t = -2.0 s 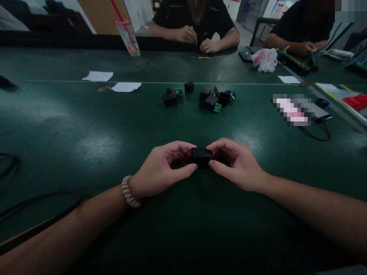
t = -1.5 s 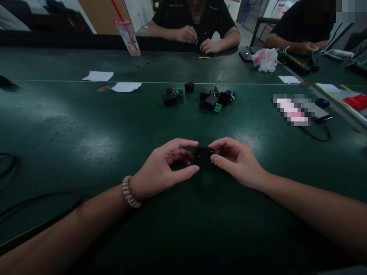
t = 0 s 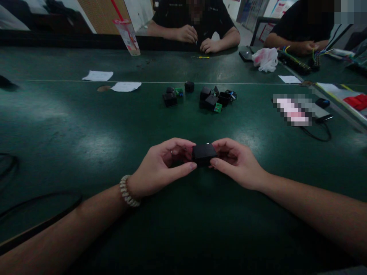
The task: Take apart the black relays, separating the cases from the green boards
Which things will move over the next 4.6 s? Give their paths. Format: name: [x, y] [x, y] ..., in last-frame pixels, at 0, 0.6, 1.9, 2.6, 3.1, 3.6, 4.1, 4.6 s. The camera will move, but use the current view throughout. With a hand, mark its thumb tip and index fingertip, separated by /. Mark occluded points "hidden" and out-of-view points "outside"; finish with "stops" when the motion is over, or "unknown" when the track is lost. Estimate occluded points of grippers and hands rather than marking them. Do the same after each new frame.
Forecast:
black relay: [204, 154] [204, 156] [202, 160] [206, 160] [201, 164] [197, 161] [202, 162] [200, 160]
left hand: [198, 168]/[196, 150] [198, 170]/[197, 147] [196, 176]/[198, 155] [197, 176]/[198, 154] [199, 176]/[199, 153] [195, 174]/[194, 153] stops
right hand: [209, 165]/[209, 152] [209, 169]/[209, 152] [210, 170]/[205, 153] [207, 173]/[209, 155] [206, 180]/[206, 162] [205, 176]/[203, 153] [206, 174]/[204, 155] [205, 177]/[205, 149]

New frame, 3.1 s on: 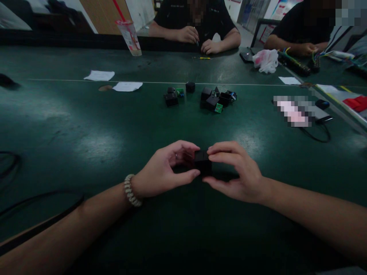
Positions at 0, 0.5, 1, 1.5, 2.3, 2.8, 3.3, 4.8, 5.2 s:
left hand: [200, 175]/[200, 152] [197, 173]/[195, 152] [198, 171]/[197, 151] [197, 171]/[198, 149] [194, 173]/[200, 156] [198, 171]/[198, 150] [197, 172]/[198, 153] [197, 167]/[198, 154] [198, 168]/[198, 151]
right hand: [207, 179]/[208, 160] [206, 175]/[205, 153] [207, 173]/[206, 154] [206, 176]/[206, 148] [208, 175]/[209, 155] [211, 169]/[209, 161] [210, 170]/[214, 157] [209, 171]/[208, 162] [210, 165]/[209, 157]

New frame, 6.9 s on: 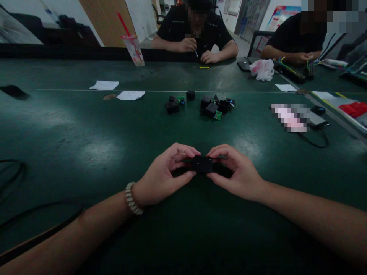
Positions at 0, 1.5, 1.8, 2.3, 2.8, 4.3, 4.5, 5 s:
left hand: [195, 175]/[195, 160] [194, 171]/[199, 161] [199, 185]/[201, 165] [200, 187]/[202, 165] [198, 185]/[199, 168] [198, 182]/[198, 170] [197, 180]/[196, 169] [203, 184]/[199, 156]
right hand: [209, 177]/[210, 160] [213, 176]/[208, 159] [210, 179]/[212, 166] [208, 181]/[212, 168] [207, 186]/[211, 164] [210, 180]/[208, 167] [208, 182]/[215, 159] [209, 181]/[213, 170]

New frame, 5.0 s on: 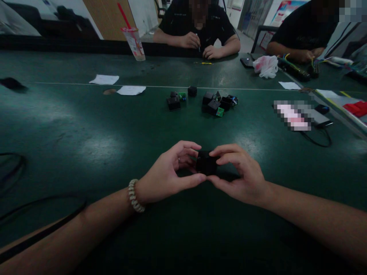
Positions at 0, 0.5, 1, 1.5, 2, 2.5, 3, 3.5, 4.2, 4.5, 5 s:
black relay: [206, 163] [196, 152] [183, 141] [186, 144] [187, 142] [200, 153] [204, 160] stops
left hand: [205, 180]/[201, 152] [196, 161]/[193, 143] [187, 142]/[183, 133] [189, 145]/[184, 139] [190, 151]/[183, 139] [196, 162]/[197, 152] [196, 171]/[199, 159] [196, 172]/[202, 160] [194, 171]/[199, 164] [197, 174]/[202, 153] [198, 172]/[203, 153]
right hand: [210, 178]/[215, 166] [214, 176]/[213, 162] [213, 176]/[209, 167] [212, 177]/[208, 168] [211, 177]/[208, 169] [213, 172]/[211, 153] [211, 174]/[210, 157] [213, 170]/[210, 158] [211, 172]/[210, 151] [212, 172]/[210, 157] [214, 174]/[209, 152]

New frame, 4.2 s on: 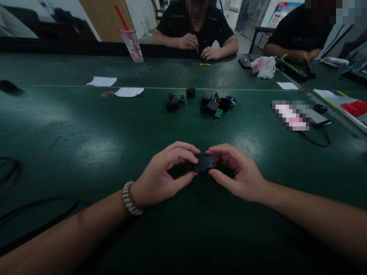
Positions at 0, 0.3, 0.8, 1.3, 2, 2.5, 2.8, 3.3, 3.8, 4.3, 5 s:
black relay: [204, 163] [204, 161] [204, 162] [203, 162] [201, 161] [204, 161] [205, 164] [203, 167] [201, 165] [201, 163] [125, 117]
left hand: [193, 173]/[198, 166] [196, 177]/[200, 155] [196, 175]/[202, 155] [193, 172]/[202, 159] [194, 172]/[199, 152] [195, 176]/[203, 152] [197, 178]/[203, 155] [195, 173]/[202, 152] [195, 169]/[200, 155] [197, 178]/[203, 154] [126, 122]/[123, 110]
right hand: [210, 175]/[209, 153] [211, 174]/[208, 159] [213, 176]/[208, 153] [211, 174]/[206, 156] [211, 173]/[212, 155] [211, 174]/[214, 155] [211, 176]/[214, 158] [211, 180]/[209, 166] [208, 178]/[208, 158] [209, 177]/[210, 156] [210, 173]/[206, 164]

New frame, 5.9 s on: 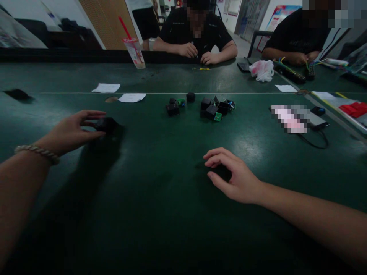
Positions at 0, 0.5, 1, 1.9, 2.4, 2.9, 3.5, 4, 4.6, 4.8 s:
black relay: [173, 109] [173, 109] hidden hidden hidden hidden [202, 192] [203, 188] [206, 174] [206, 175]
left hand: [109, 127]/[105, 115] [166, 119]/[167, 108] [187, 111]/[184, 86] [186, 109]/[185, 100] [183, 104]/[182, 109] [199, 117]/[193, 134] [203, 149]/[208, 172] [197, 164]/[207, 168] [202, 173]/[206, 163] [205, 177]/[206, 164]
right hand: [209, 176]/[206, 169] [210, 176]/[205, 169] [209, 178]/[206, 171] [209, 178]/[206, 173] [210, 178]/[206, 173] [210, 178]/[206, 170] [204, 213]/[202, 180] [206, 204]/[202, 176] [210, 185]/[212, 164] [208, 192]/[209, 165]

